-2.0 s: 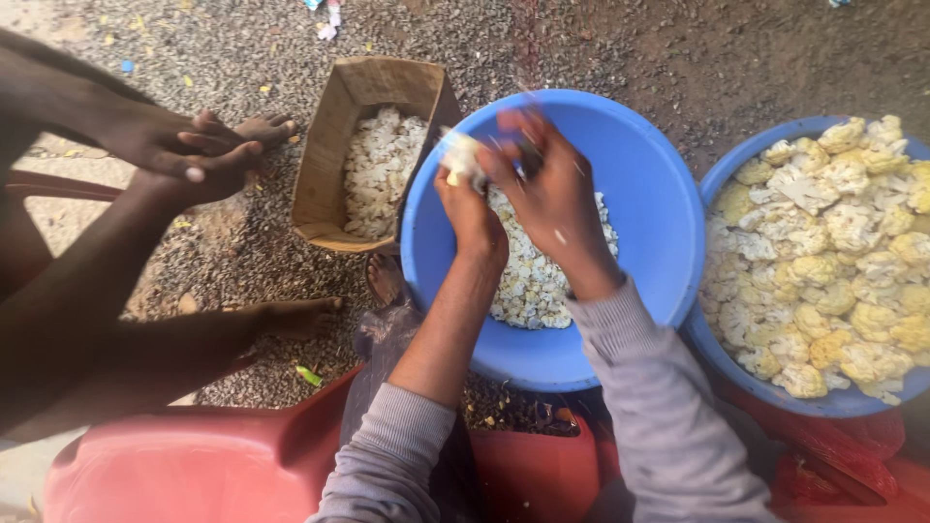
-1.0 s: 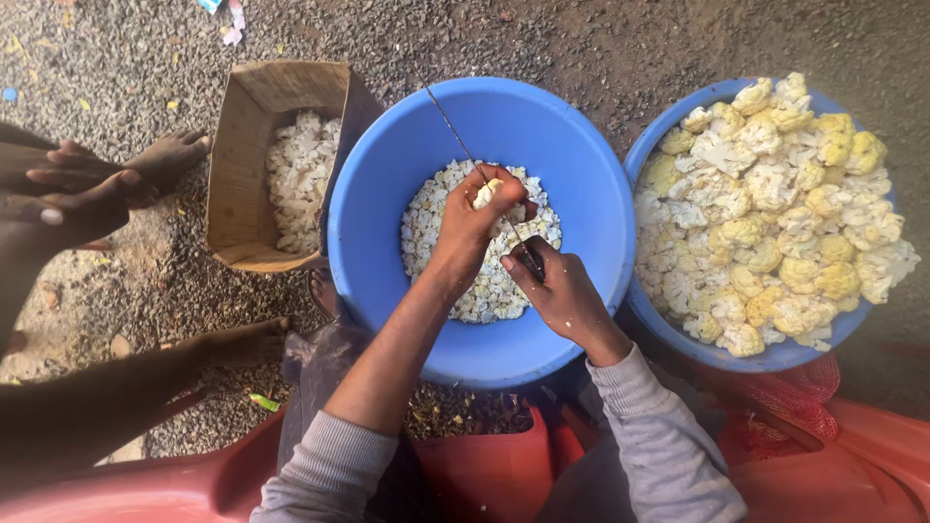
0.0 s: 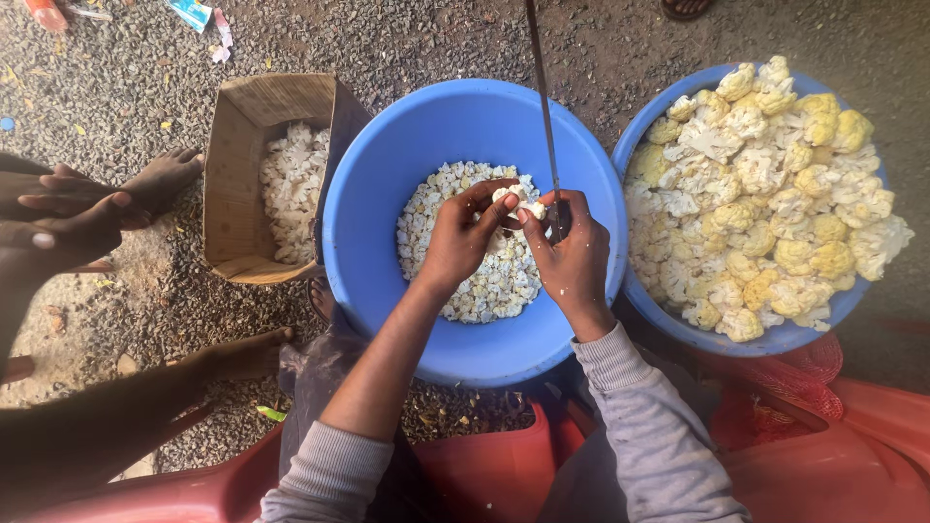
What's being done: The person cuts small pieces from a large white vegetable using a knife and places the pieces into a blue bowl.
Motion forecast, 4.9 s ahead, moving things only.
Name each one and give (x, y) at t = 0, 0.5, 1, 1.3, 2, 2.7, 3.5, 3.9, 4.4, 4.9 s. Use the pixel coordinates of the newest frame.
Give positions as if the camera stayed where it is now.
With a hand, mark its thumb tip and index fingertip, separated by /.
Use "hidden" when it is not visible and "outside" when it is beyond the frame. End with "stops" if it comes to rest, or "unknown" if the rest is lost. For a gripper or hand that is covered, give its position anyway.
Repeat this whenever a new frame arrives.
long red and black knife: (549, 134) (525, 160) (474, 149) (516, 160) (464, 158) (459, 167) (660, 159) (748, 139) (719, 85) (486, 153)
cauliflower floret: (517, 202) (492, 182) (482, 189) (481, 216) (466, 194) (478, 187) hidden hidden hidden hidden
cauliflower floret: hidden hidden hidden hidden hidden hidden hidden hidden (502, 224) (423, 209)
left hand: (513, 199)/(517, 185) (492, 181)/(501, 166) (504, 195)/(505, 176) (476, 172)/(497, 164) (493, 187)/(490, 171) (447, 167)/(486, 158) (553, 230)/(559, 209) (717, 224)/(739, 196) (485, 213)/(507, 198) (388, 179)/(418, 175)
right hand: (522, 214)/(547, 206) (519, 222)/(527, 225) (494, 242)/(504, 247) (494, 239)/(485, 238) (477, 254)/(491, 263) (472, 263)/(485, 274) (614, 199)/(603, 209) (700, 189)/(681, 191) (622, 188)/(617, 187) (486, 245)/(483, 250)

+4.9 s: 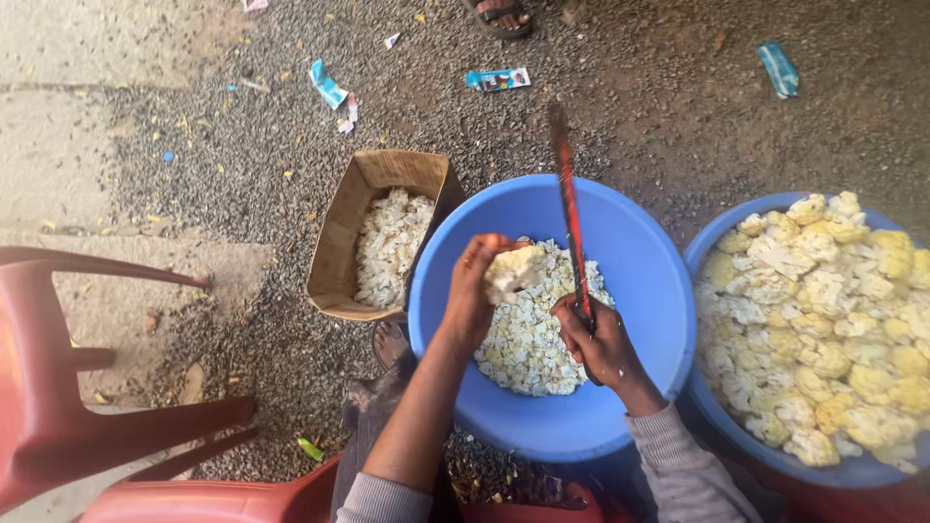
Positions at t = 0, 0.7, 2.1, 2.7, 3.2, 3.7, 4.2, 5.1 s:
long red and black knife: (573, 232) (616, 243) (593, 242) (531, 246) (524, 247) (565, 243) (578, 237) (544, 225)
cauliflower floret: (513, 270) (567, 293) (500, 266) (528, 265) (542, 272) (542, 249) (508, 253) (501, 247)
left hand: (492, 240)/(512, 241) (566, 277)/(569, 275) (494, 254)/(501, 253) (499, 236)/(536, 250) (528, 242)/(543, 259) (536, 260)/(538, 227) (492, 235)/(510, 235) (492, 231)/(502, 233)
right hand: (561, 311)/(555, 316) (564, 315)/(584, 285) (586, 307)/(595, 279) (539, 333)/(540, 330) (537, 331)/(543, 324) (554, 331)/(536, 334) (564, 312)/(551, 316) (544, 317)/(543, 319)

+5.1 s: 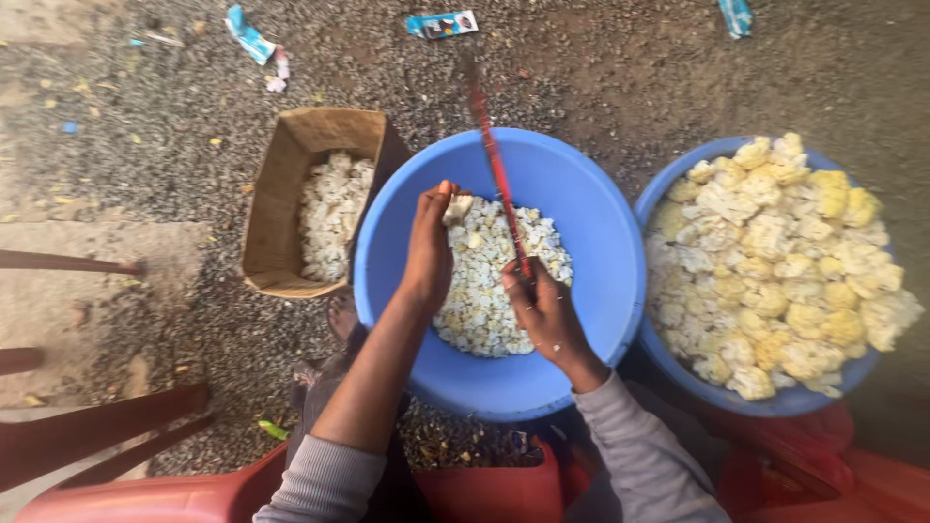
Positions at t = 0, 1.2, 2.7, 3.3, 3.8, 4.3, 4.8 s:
long red and black knife: (500, 182) (583, 179) (495, 189) (599, 193) (761, 208) (711, 195) (475, 232)
cauliflower floret: (456, 208) (523, 231) (499, 224) (530, 228) hidden hidden hidden
cauliflower floret: hidden hidden hidden hidden hidden (543, 270) (473, 229)
left hand: (445, 192)/(458, 192) (518, 222)/(524, 213) (509, 215)/(525, 224) (530, 234)/(532, 206) (655, 313)/(649, 297) (537, 252)/(551, 239) (438, 194)/(483, 196)
right hand: (505, 279)/(505, 282) (540, 255)/(540, 250) (513, 289)/(519, 285) (573, 264)/(557, 272) (700, 259)/(688, 251) (649, 243)/(636, 237) (490, 303)/(495, 298)

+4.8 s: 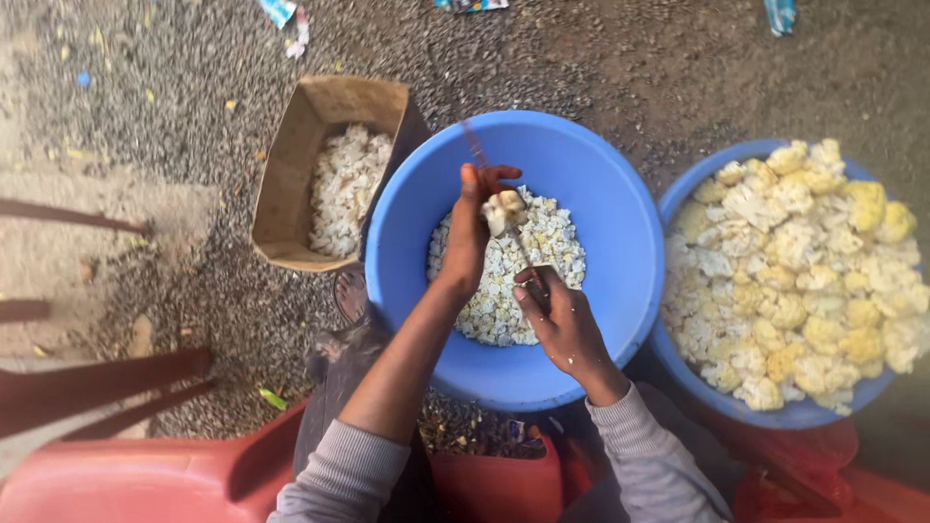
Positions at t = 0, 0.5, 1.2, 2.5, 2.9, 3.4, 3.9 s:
long red and black knife: (504, 215) (506, 183) (575, 174) (591, 172) (613, 176) (535, 168) (572, 173)
cauliflower floret: (503, 212) (514, 230) (283, 150) (531, 229) (536, 214) (530, 209) (543, 205)
left hand: (469, 173)/(514, 177) (521, 211)/(526, 191) (247, 146)/(270, 130) (536, 204)/(546, 181) (551, 207)/(555, 194) (539, 201)/(556, 195) (523, 194)/(553, 187)
right hand: (517, 289)/(521, 285) (500, 297)/(509, 296) (541, 274)/(532, 273) (557, 252)/(545, 255) (558, 253)/(562, 247) (537, 263)/(543, 259) (548, 257)/(547, 271)

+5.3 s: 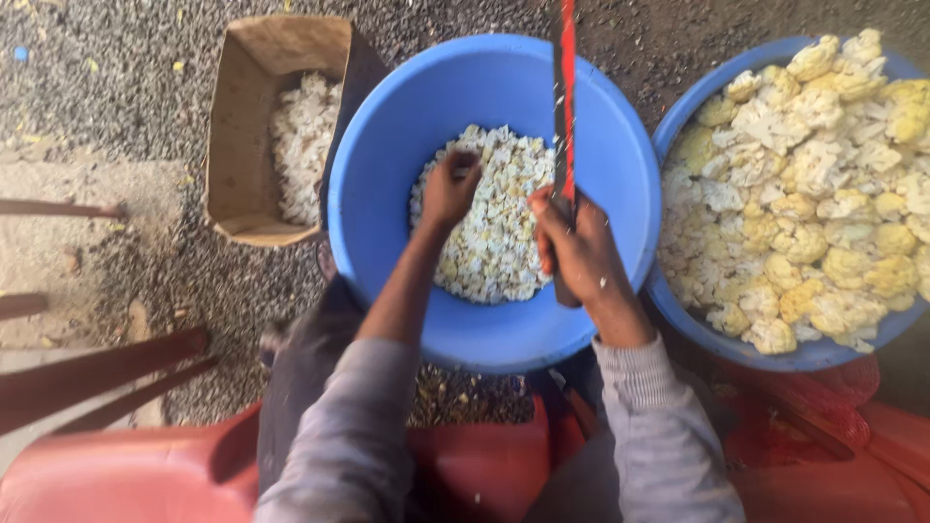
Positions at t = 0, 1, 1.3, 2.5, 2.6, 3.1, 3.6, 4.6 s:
long red and black knife: (564, 131) (558, 89) (717, 104) (798, 102) (719, 106) (621, 105) (603, 122) (656, 127)
large cauliflower chunk: hidden hidden hidden (586, 186) (550, 209) (500, 190) (517, 185) (474, 172)
left hand: (481, 169)/(475, 157) (416, 99)/(407, 80) (658, 214)/(661, 189) (583, 184)/(571, 133) (548, 227)/(534, 169) (504, 187)/(477, 153) (526, 190)/(496, 146) (458, 171)/(484, 147)
right hand: (536, 200)/(532, 203) (543, 205)/(535, 197) (643, 189)/(625, 175) (667, 190)/(694, 167) (620, 212)/(648, 175) (538, 217)/(566, 193) (519, 227)/(539, 202) (603, 228)/(590, 218)

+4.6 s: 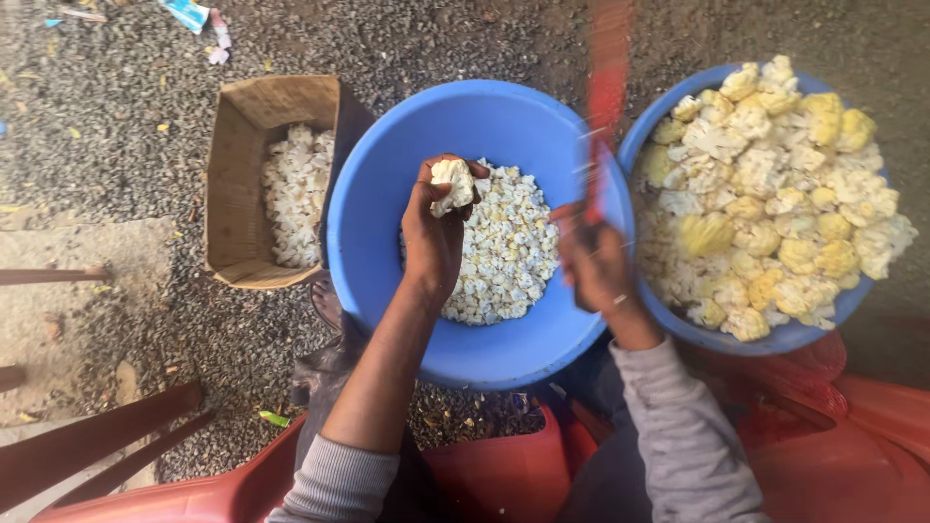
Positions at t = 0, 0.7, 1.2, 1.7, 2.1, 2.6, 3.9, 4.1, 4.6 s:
long red and black knife: (600, 138) (450, 165) (515, 143) (485, 140) (443, 160) (485, 158) (447, 158) (446, 162) (448, 150)
large cauliflower chunk: (453, 185) (469, 189) (329, 174) (364, 171) (439, 175) (450, 186) (443, 189) (448, 196) (444, 185)
left hand: (440, 184)/(460, 163) (474, 180)/(481, 171) (319, 163)/(328, 154) (339, 154)/(356, 144) (424, 167)/(439, 153) (443, 175)/(460, 163) (457, 183)/(458, 162) (464, 185)/(471, 166) (432, 175)/(455, 162)
right hand: (567, 225)/(556, 219) (454, 285)/(462, 286) (495, 244)/(494, 251) (482, 246)/(483, 249) (464, 257)/(478, 263) (485, 245)/(471, 261) (463, 251)/(474, 257) (461, 256)/(472, 270) (462, 257)/(475, 275)

